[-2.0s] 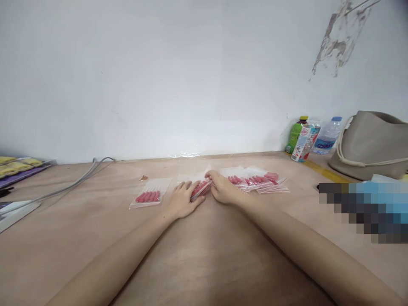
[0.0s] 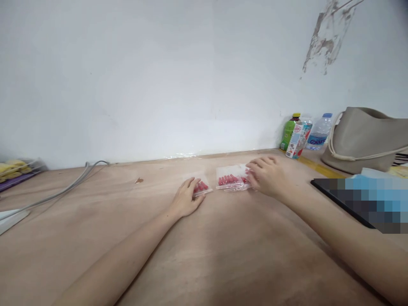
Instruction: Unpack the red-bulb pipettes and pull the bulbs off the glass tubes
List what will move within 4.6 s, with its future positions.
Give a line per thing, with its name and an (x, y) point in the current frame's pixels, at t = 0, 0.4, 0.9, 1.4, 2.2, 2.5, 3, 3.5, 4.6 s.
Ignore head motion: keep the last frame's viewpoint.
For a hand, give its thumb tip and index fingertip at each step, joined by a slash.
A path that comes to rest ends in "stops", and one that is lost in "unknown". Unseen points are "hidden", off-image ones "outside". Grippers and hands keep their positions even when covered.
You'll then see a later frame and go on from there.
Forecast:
clear zip bag for pipettes: (198, 184) (195, 182) (195, 183) (194, 183) (196, 186) (193, 191) (198, 198) (192, 198) (192, 200)
left hand: (203, 195)/(201, 181) (197, 191)/(200, 194) (197, 193)/(200, 196) (198, 195)/(198, 196) (197, 191)/(199, 194) (191, 184)/(192, 187) (194, 197)/(198, 191) (189, 203)/(191, 190) (190, 205)/(193, 190)
right hand: (251, 173)/(247, 171) (201, 193)/(199, 191) (205, 191)/(204, 191) (204, 192)/(201, 194) (201, 191)/(202, 193) (201, 198)/(199, 201) (207, 192)/(208, 194) (200, 201)/(204, 195) (200, 202)/(203, 199)

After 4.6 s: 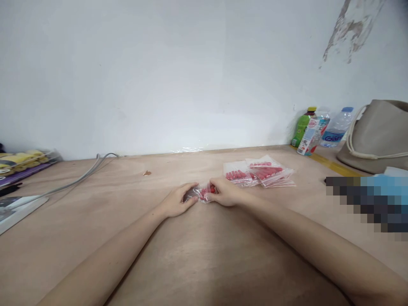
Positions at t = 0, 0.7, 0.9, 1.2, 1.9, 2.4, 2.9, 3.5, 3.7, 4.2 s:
clear zip bag for pipettes: (200, 193) (199, 191) (198, 190) (192, 187) (191, 187) (191, 187) (192, 188) (190, 189) stops
pair of red-bulb glass pipettes: (206, 191) (212, 183) (211, 182) (229, 159) (208, 186) stops
left hand: (197, 198)/(199, 184) (197, 197)/(198, 183) (194, 196)/(195, 182) (186, 195)/(189, 181) (186, 187)/(188, 184) (189, 189)/(191, 186) (190, 190)/(191, 184) (190, 191)/(191, 183) (190, 191)/(191, 184) (189, 190)/(191, 180)
right hand: (206, 196)/(209, 193) (210, 189)/(210, 185) (212, 183)/(213, 180) (228, 160)/(228, 160) (217, 188)/(213, 187) (213, 193)/(210, 184) (209, 190)/(207, 184) (192, 193)/(194, 185) (192, 194)/(195, 190) (199, 184)/(195, 181)

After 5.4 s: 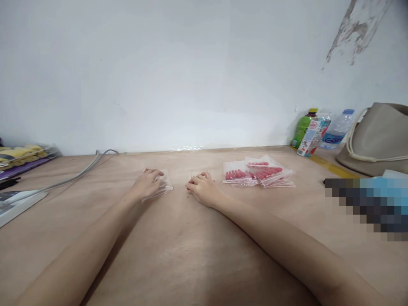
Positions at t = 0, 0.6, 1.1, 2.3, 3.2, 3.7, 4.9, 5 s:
clear zip bag for pipettes: (158, 187) (148, 181) (143, 186) stops
clear zip bag for pipettes: (237, 172) (235, 172) (235, 173) (202, 210) (203, 210) (201, 216) (196, 218) (196, 218)
left hand: (161, 180)/(163, 175) (157, 189)/(156, 178) (189, 184)/(190, 180) (203, 223)/(211, 208) (206, 224)/(213, 207) (214, 202)/(222, 199) (211, 202)/(215, 204) (211, 202)/(215, 204)
right hand: (188, 191)/(189, 189) (225, 177)/(227, 173) (240, 180)/(234, 181) (213, 202)/(217, 205) (216, 204)/(217, 191) (210, 209)/(218, 190) (217, 203)/(216, 208) (218, 203)/(217, 208)

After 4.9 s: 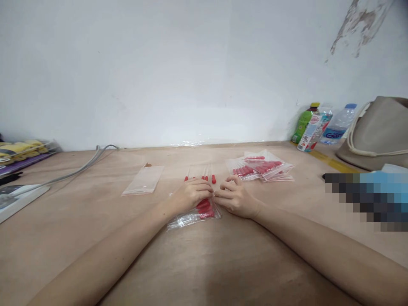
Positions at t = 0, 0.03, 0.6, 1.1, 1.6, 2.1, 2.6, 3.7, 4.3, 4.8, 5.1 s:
clear zip bag for pipettes: (196, 211) (196, 211) (195, 212) (200, 207) (200, 208) (202, 207) (203, 205) (202, 208) stops
pair of red-bulb glass pipettes: hidden hidden hidden hidden (203, 201) (206, 199) (237, 159) (218, 177) stops
bunch of red-bulb glass pipettes: hidden hidden hidden hidden hidden hidden (207, 211) (206, 211) (209, 212) (213, 208) (215, 202)
left hand: (210, 195)/(214, 197) (211, 195)/(214, 198) (203, 189)/(212, 189) (203, 218)/(206, 190) (204, 220)/(207, 191) (204, 219)/(207, 192) (205, 219)/(208, 194) (205, 222)/(207, 197) stops
right hand: (217, 196)/(215, 201) (217, 196)/(216, 202) (224, 201)/(217, 205) unknown

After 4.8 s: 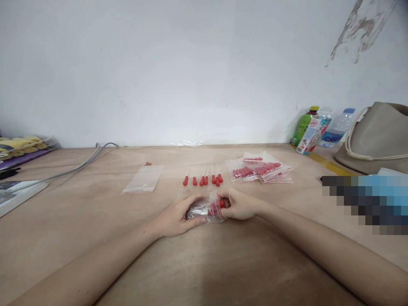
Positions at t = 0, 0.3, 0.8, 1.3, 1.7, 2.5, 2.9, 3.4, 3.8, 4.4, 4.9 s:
clear zip bag for pipettes: (203, 209) (203, 209) (205, 208) (200, 208) (200, 208) (200, 208) (200, 208) (200, 208) (200, 208) (201, 208) (151, 173)
bunch of red-bulb glass pipettes: (212, 207) (214, 202) (232, 184) (211, 162) (191, 173) (198, 175) stops
red-bulb glass pipette: hidden hidden hidden hidden hidden (209, 168) (211, 166) (179, 171) (183, 175) stops
left hand: (205, 220)/(208, 198) (205, 219)/(208, 199) (205, 219)/(208, 198) (188, 188)/(190, 180) (195, 181)/(191, 167) (202, 169)/(204, 164) (211, 166)/(217, 166) (179, 169)/(182, 175) (181, 175)/(187, 176) (196, 209)/(201, 194) (144, 173)/(146, 168)
right hand: (221, 216)/(219, 212) (219, 207)/(217, 205) (234, 181)/(234, 181) (212, 163)/(208, 162) (195, 175)/(194, 173) (238, 176)/(237, 177) (236, 183)/(237, 185) (236, 183)/(235, 185) (234, 186)/(231, 185) (227, 205)/(219, 201) (253, 159)/(254, 161)

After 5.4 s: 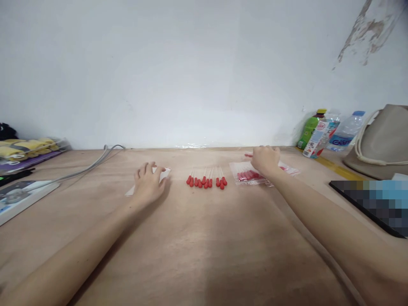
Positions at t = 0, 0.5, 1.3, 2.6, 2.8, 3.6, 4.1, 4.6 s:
clear zip bag for pipettes: (253, 156) (204, 191) (199, 218) (199, 220) (198, 215) (201, 210) stops
bunch of red-bulb glass pipettes: hidden hidden hidden hidden hidden (205, 205) (211, 200) (240, 170)
left hand: (165, 176)/(164, 171) (182, 186)/(186, 170) (210, 204)/(221, 199) (216, 205)/(212, 213) (210, 198)/(214, 204) (201, 220)/(204, 191) (202, 220)/(205, 193) (202, 219)/(206, 195)
right hand: (256, 155)/(255, 155) (229, 177)/(227, 180) (226, 207)/(223, 208) (221, 207)/(223, 215) (223, 208)/(221, 214) (211, 206)/(211, 205) (214, 203)/(212, 198) (243, 167)/(244, 163)

